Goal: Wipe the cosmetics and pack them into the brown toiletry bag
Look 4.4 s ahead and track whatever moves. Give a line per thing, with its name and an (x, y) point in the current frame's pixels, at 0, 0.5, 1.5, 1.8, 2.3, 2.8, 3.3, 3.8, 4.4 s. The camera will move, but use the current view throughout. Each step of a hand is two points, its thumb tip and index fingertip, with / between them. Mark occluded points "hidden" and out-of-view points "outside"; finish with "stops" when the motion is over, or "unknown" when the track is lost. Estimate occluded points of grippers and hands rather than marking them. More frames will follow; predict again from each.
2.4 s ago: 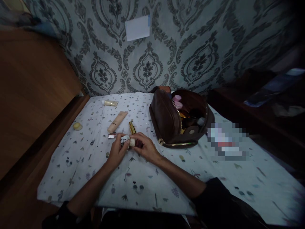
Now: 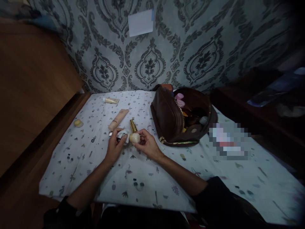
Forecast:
small cream-lidded cosmetic jar: (135, 138) (135, 137) (135, 135) (136, 134) (137, 134) (137, 135) (138, 140) (132, 144) (133, 140)
crumpled white wipe: (124, 137) (126, 138) (126, 138) (128, 140) (131, 141) (132, 142) (132, 143) (124, 143) (123, 141)
left hand: (126, 135)/(125, 131) (128, 136)/(128, 132) (129, 138)/(126, 134) (130, 140)/(128, 137) (132, 143)/(133, 140) (134, 143)/(134, 141) (133, 144)/(133, 141) (127, 138)/(126, 136) (126, 136)/(125, 134)
right hand: (132, 143)/(135, 136) (131, 143)/(134, 135) (132, 142)/(133, 132) (134, 139)/(135, 131) (136, 138)/(136, 130) (136, 139)/(140, 134) (139, 143)/(134, 137) (133, 147)/(129, 144) (130, 146)/(134, 138)

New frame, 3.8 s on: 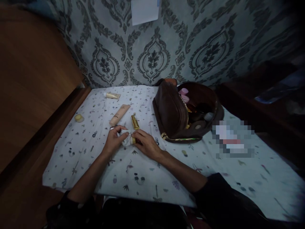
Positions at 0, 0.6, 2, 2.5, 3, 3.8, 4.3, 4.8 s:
small cream-lidded cosmetic jar: (133, 139) (134, 135) (199, 110) (194, 114) (192, 118) (190, 120) stops
crumpled white wipe: (126, 138) (125, 137) hidden (127, 145) (130, 145) (132, 145) stops
right hand: (134, 143)/(130, 140) (132, 141)/(135, 133) (201, 113)/(203, 113) (196, 115)/(192, 110) (195, 121)/(194, 117) (203, 110)/(205, 113) (210, 116)/(205, 121) (199, 118)/(188, 115)

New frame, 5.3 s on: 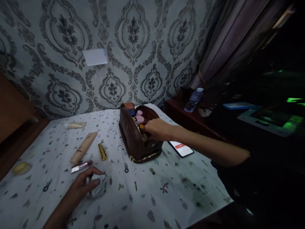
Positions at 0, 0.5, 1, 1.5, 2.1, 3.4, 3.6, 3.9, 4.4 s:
right hand: (149, 136)/(147, 134) (147, 138)/(147, 136) (148, 141)/(147, 137) (147, 144)/(146, 137) (152, 140)/(145, 137) (136, 128)/(137, 131) (150, 135)/(146, 134) (148, 143)/(144, 138) (147, 138)/(145, 132)

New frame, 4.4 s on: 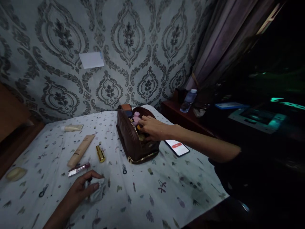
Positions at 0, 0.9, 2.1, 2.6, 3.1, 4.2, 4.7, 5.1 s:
shiny gold bottle: (100, 154) (100, 154) (95, 157) (88, 188) (85, 189) (100, 167) (95, 172) (97, 172)
crumpled white wipe: (97, 190) (97, 189) (80, 174) (78, 173) (75, 176) (88, 175) (82, 176) (84, 177)
left hand: (98, 182)/(99, 179) (99, 184)/(100, 180) (84, 169)/(83, 165) (83, 169)/(84, 165) (78, 166)/(85, 166) (93, 171)/(93, 162) (85, 169)/(88, 162) (87, 170)/(92, 161)
right hand: (144, 139)/(142, 133) (115, 155)/(108, 156) (94, 163)/(96, 154) (85, 203)/(82, 184) (86, 207)/(81, 182) (99, 167)/(105, 162) (95, 178)/(101, 177) (94, 176)/(100, 177)

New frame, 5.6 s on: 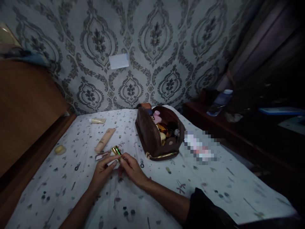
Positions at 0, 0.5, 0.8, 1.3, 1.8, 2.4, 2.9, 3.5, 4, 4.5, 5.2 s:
shiny gold bottle: (117, 153) (118, 162) (120, 170) (125, 156) (125, 154) (123, 162) (119, 168) (138, 152) (181, 123) (179, 130) (181, 129)
crumpled white wipe: (113, 164) (111, 165) (113, 169) (115, 172) (112, 172) (108, 169) (111, 171) (117, 170) (166, 156) hidden hidden
left hand: (117, 161)/(120, 157) (117, 162)/(119, 160) (121, 167)/(122, 170) (120, 171)/(123, 173) (116, 162)/(116, 162) (113, 157)/(114, 155) (119, 164)/(117, 157) (123, 161)/(122, 159) (166, 158)/(166, 141) (155, 166)/(170, 152) (157, 166)/(173, 151)
right hand: (120, 158)/(120, 164) (118, 162)/(120, 158) (120, 158)/(118, 156) (125, 150)/(128, 149) (125, 152)/(129, 152) (123, 168)/(126, 164) (121, 177)/(121, 170) (140, 161)/(139, 148) (182, 130)/(180, 123) (185, 132)/(180, 128) (183, 132)/(180, 130)

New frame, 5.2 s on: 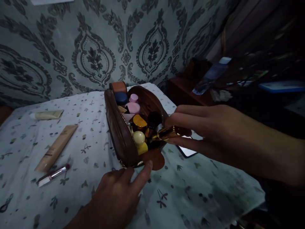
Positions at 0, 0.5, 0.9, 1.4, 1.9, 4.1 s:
shiny gold bottle: (164, 134) (155, 141) (150, 145) (153, 145) stops
crumpled white wipe: hidden hidden hidden (138, 188) hidden outside
left hand: (128, 186)/(151, 162) (131, 184)/(150, 163) (130, 185)/(150, 163) (129, 189)/(149, 156) (101, 203)/(117, 176) outside

